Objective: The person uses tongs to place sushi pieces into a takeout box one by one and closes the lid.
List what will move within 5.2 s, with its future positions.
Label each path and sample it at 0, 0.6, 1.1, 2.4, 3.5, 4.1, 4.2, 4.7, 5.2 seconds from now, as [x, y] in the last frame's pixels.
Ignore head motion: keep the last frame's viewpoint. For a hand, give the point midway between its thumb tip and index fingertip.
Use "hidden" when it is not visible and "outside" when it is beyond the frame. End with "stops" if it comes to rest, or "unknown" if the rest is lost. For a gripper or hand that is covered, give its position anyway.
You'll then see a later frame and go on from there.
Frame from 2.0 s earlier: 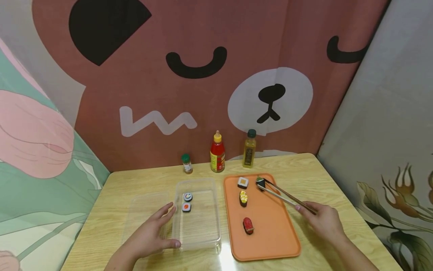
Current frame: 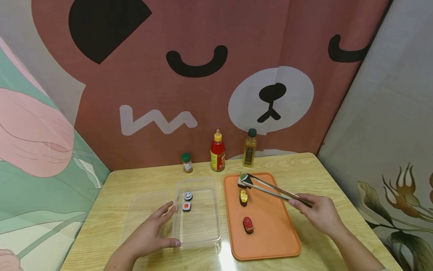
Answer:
metal tongs: [277, 192] [269, 192] [261, 194] [233, 206] [217, 217] stops
cone-shaped sushi hand roll with green top: [246, 180] [236, 182] [226, 185] [201, 205] [189, 219] stops
right hand: [294, 199] [286, 198] [277, 200] [252, 212] [234, 219] [227, 221] [227, 222] [227, 222] [229, 218]

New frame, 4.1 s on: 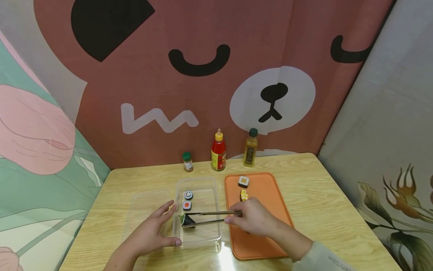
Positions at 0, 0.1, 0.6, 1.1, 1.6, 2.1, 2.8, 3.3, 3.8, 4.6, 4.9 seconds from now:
metal tongs: [215, 218] [214, 218] [215, 218] [217, 216] [223, 213] [231, 207] [244, 198] [254, 193] [261, 190] [268, 189] [269, 189]
right hand: [228, 220] [228, 221] [228, 222] [230, 218] [238, 215] [246, 211] [260, 204] [270, 200] [276, 196] [283, 195] [285, 194]

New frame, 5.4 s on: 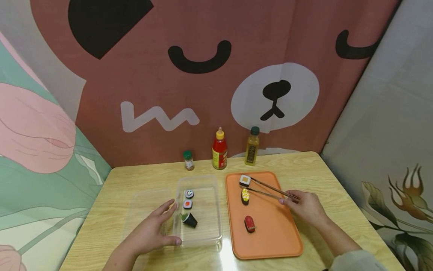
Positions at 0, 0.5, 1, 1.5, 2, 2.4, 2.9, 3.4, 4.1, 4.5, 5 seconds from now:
metal tongs: [270, 190] [270, 191] [270, 191] [271, 191] [270, 188] [268, 188] [262, 187] [252, 190] [241, 192] [237, 191] [231, 188]
square sushi roll with orange-yellow center: [245, 181] [245, 181] [244, 180] [245, 181] [243, 178] [239, 177] [231, 178] [220, 181] [209, 188] [206, 191] [202, 193]
right hand: [285, 196] [284, 198] [286, 197] [286, 197] [286, 195] [284, 195] [278, 193] [268, 197] [255, 197] [251, 192] [245, 187]

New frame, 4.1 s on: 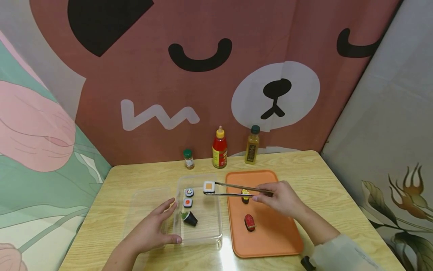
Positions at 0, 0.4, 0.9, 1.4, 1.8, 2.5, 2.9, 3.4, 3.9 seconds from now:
metal tongs: [241, 190] [237, 190] [232, 186] [226, 179] [222, 178] [217, 177] [217, 178] [220, 179] [224, 180]
square sushi roll with orange-yellow center: [209, 187] [206, 190] [203, 192] [201, 187] [199, 189] [200, 191] stops
right hand: [255, 196] [251, 191] [246, 186] [240, 176] [233, 174] [226, 175] [227, 176] [232, 175] [237, 179]

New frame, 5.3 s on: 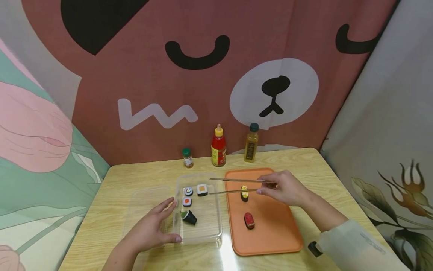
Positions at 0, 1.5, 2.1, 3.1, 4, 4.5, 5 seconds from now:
metal tongs: [242, 186] [268, 197] [273, 199] [276, 204] [275, 204] [272, 204] [272, 204]
right hand: [259, 188] [283, 202] [289, 205] [291, 212] [290, 212] [285, 211] [286, 210]

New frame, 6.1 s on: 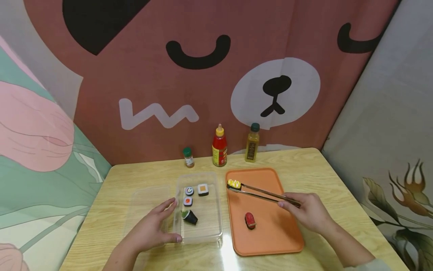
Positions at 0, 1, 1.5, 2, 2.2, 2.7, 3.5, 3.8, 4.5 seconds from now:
metal tongs: [265, 196] [247, 191] [237, 192] [229, 187] [226, 187] [222, 186] [219, 184] [220, 184] [228, 189]
sushi piece with yellow corn topping: [234, 185] [215, 188] [207, 193] [202, 195] [200, 195] [199, 199] [203, 198] stops
right hand: [282, 201] [263, 194] [252, 193] [243, 188] [241, 186] [234, 186] [229, 182] [232, 182] [245, 187]

